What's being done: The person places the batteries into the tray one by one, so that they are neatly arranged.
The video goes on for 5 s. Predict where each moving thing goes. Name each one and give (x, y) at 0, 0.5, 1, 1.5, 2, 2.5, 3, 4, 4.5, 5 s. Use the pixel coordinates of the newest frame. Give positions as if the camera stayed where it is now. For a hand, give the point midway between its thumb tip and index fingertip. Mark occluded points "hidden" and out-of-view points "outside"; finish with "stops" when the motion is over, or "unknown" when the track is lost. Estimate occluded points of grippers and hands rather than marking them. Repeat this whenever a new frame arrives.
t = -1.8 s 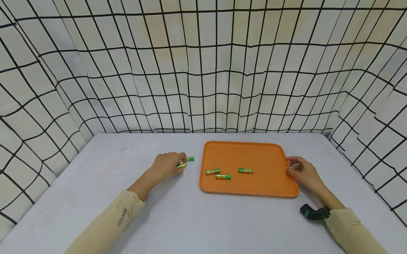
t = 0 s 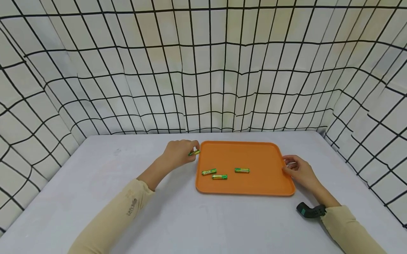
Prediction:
green and gold battery: (194, 153) (204, 152) (214, 152) (224, 154) (231, 156) (234, 159) (234, 162) stops
left hand: (188, 153) (198, 152) (207, 152) (219, 154) (225, 157) (229, 159) (229, 161) (229, 163) (227, 161) (219, 154)

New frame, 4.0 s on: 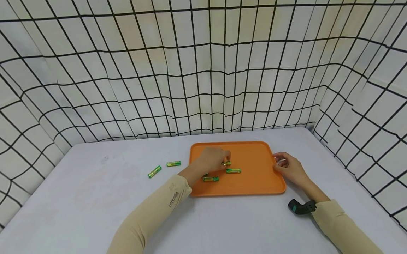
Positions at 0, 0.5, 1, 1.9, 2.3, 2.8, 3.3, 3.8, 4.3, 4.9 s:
left hand: (220, 164) (218, 162) (209, 155) (181, 156) (173, 159) (167, 164) (167, 165) (167, 165) (168, 163) (171, 162)

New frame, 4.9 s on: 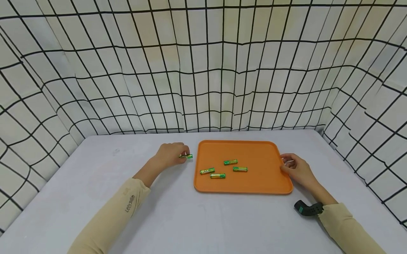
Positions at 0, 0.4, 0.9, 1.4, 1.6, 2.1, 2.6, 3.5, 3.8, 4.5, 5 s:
green and gold battery: (186, 157) (193, 155) (202, 154) (207, 158) (208, 160) stops
left hand: (179, 158) (186, 156) (196, 156) (201, 159) (202, 161) (202, 162) (202, 162) (194, 151) (185, 152) (166, 160) (159, 163)

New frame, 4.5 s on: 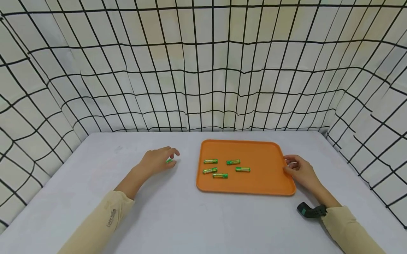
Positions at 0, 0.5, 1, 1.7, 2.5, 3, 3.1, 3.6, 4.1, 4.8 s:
green and gold battery: (168, 162) (168, 162) (166, 164) (167, 165) (172, 162) (178, 161) (179, 163) (184, 165) (191, 168) (205, 176)
left hand: (169, 159) (161, 162) (159, 164) (158, 166) (163, 163) (168, 163) (169, 163) (173, 166) (180, 170) (193, 177)

